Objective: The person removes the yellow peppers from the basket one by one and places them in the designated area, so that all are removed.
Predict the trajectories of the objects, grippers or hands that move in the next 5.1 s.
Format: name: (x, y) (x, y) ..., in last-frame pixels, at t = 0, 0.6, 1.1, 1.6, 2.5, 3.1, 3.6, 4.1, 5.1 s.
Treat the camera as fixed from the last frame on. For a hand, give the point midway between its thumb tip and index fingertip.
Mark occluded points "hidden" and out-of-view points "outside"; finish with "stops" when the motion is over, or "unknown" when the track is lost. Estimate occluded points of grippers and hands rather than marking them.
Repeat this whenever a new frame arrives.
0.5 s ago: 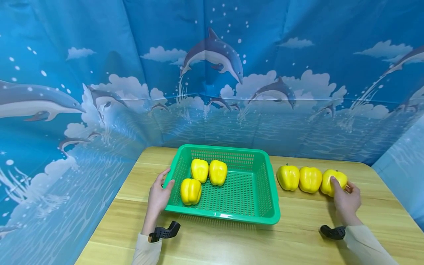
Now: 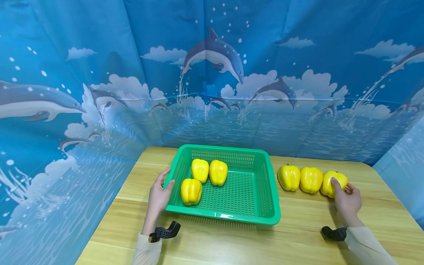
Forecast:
right hand: (349, 181) (349, 181) (350, 181) (353, 181) (340, 166) (312, 161) (283, 162) (260, 160) (234, 159)

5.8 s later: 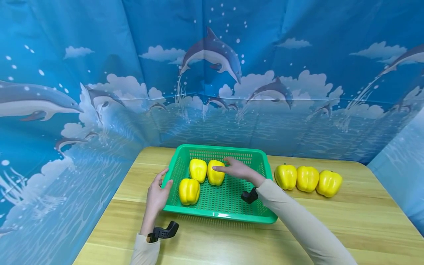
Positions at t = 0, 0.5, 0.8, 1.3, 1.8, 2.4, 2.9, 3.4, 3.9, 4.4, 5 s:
yellow bell pepper: (216, 172) (216, 172) (216, 172) (216, 172) (216, 173) (215, 174) (216, 172) (219, 163) (223, 157) (230, 156) (245, 160)
right hand: (225, 163) (225, 166) (224, 166) (222, 172) (224, 170) (226, 172) (227, 170) (229, 158) (233, 151) (239, 149) (255, 152)

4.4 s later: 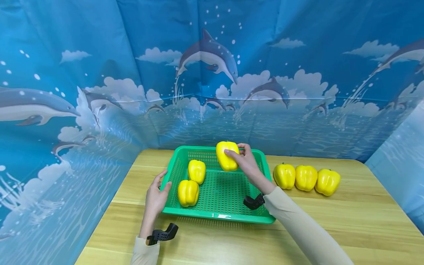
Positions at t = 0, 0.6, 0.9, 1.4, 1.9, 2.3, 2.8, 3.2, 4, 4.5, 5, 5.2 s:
yellow bell pepper: (228, 156) (243, 160) (259, 161) (285, 168) (294, 184) (293, 195) (293, 202) stops
right hand: (237, 149) (253, 152) (270, 153) (295, 161) (308, 176) (306, 188) (306, 196) stops

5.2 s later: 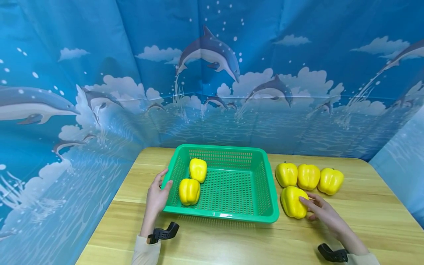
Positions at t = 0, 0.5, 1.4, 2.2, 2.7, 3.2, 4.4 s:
right hand: (310, 195) (313, 194) (298, 182) (259, 173) (235, 178) (219, 179) (203, 182)

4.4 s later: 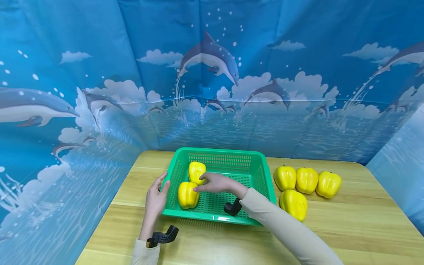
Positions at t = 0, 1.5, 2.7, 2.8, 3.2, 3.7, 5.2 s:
yellow bell pepper: (188, 195) (188, 195) (189, 196) (190, 196) (191, 195) (191, 194) (195, 185)
right hand: (203, 184) (197, 190) (198, 191) (198, 191) (199, 190) (199, 188) (204, 178)

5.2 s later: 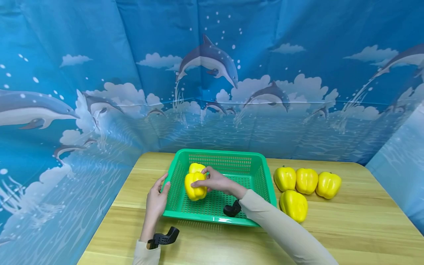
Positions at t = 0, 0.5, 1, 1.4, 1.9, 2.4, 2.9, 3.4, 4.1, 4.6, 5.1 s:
yellow bell pepper: (195, 186) (198, 182) (205, 179) (215, 179) (236, 176) (261, 177) (288, 178) (307, 185) (322, 197) (323, 202) (323, 206)
right hand: (204, 180) (207, 175) (214, 174) (223, 173) (245, 169) (270, 168) (299, 170) (319, 176) (333, 187) (335, 193) (333, 195)

